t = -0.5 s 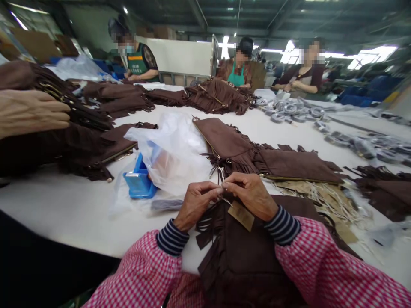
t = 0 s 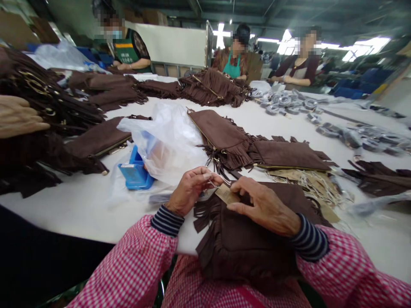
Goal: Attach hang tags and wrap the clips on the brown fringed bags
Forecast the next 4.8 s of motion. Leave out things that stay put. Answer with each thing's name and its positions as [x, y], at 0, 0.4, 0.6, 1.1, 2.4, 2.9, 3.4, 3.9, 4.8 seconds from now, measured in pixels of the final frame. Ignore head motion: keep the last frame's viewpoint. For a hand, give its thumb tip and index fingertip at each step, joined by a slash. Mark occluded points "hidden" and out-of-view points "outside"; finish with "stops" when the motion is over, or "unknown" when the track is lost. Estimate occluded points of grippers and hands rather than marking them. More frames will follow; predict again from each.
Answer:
brown fringed bag: [254, 235] [251, 230] [246, 230] [244, 232] [255, 197] [264, 145] [100, 83] stops
kraft paper hang tag: [227, 194] [226, 189] [222, 180] [205, 176] [178, 189] hidden hidden hidden hidden
brown fringed bag: hidden hidden hidden [237, 136] [237, 136] [237, 136] [237, 136] [233, 135] [271, 115]
left hand: [212, 175]/[212, 179] [211, 178]/[213, 180] [214, 186]/[219, 180] [210, 182]/[215, 169] [254, 218]/[243, 212] [257, 79]/[241, 86] [191, 75]/[188, 81] [254, 187]/[254, 191] [258, 187]/[259, 163]
right hand: [230, 202]/[232, 194] [237, 193]/[234, 194] [225, 175]/[223, 178] [223, 175]/[219, 166] unknown

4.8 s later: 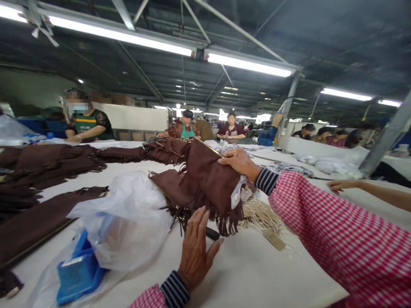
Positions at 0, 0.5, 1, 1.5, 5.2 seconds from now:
brown fringed bag: [209, 180] [217, 223] [218, 283] [226, 300] hidden
right hand: [218, 162]/[226, 166] [214, 187]/[217, 194] [225, 233]/[227, 239] [221, 248]/[229, 247] [262, 229]/[262, 232]

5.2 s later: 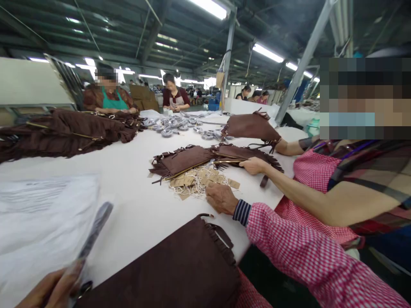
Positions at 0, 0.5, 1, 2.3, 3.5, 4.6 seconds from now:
kraft paper hang tag: hidden [210, 189] [204, 207] hidden outside outside
right hand: [209, 197]/[209, 199] [205, 176]/[211, 179] [171, 181]/[183, 184] outside outside outside

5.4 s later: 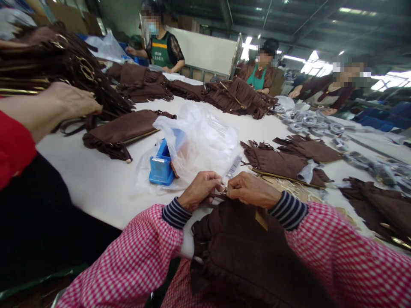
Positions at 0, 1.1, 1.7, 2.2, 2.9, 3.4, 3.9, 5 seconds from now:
brown fringed bag: [247, 255] [246, 254] [245, 255] [251, 261] [245, 255] [231, 214] [239, 250] [281, 268]
kraft paper hang tag: [261, 220] [241, 212] [240, 211] [233, 204] [243, 200] [235, 192] [229, 186] [201, 222]
left hand: [226, 182]/[223, 186] [225, 185]/[223, 179] [224, 181]/[226, 185] [225, 184]/[228, 186] [228, 198]/[233, 197] [235, 197]/[239, 199] [224, 186]/[223, 178] [273, 249]/[263, 229]
right hand: [231, 196]/[237, 200] [225, 179]/[226, 185] [231, 180]/[233, 185] [241, 215]/[232, 209] [239, 197]/[235, 191] [237, 191]/[236, 195] [242, 194]/[243, 195] [355, 297]/[336, 291]

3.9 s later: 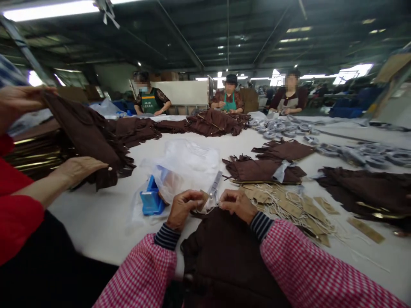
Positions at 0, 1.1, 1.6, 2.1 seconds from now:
brown fringed bag: [228, 261] [263, 267] [234, 168] [139, 117]
kraft paper hang tag: [202, 201] [177, 235] hidden hidden
left hand: [204, 202]/[203, 196] [236, 243]/[235, 232] [199, 120]/[200, 127] [204, 136]/[202, 140]
right hand: [219, 206]/[221, 206] [324, 275]/[319, 278] unknown

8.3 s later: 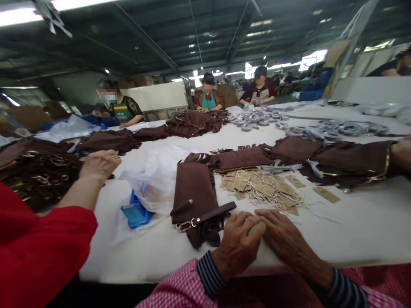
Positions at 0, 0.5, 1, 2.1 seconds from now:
brown fringed bag: [195, 197] [199, 193] [207, 195] [218, 274]
left hand: [261, 231]/[267, 227] [186, 194]/[179, 188] [194, 192]/[192, 183] unknown
right hand: [263, 230]/[253, 221] [261, 231]/[253, 220] [247, 220]/[240, 209] [248, 203]/[256, 191]

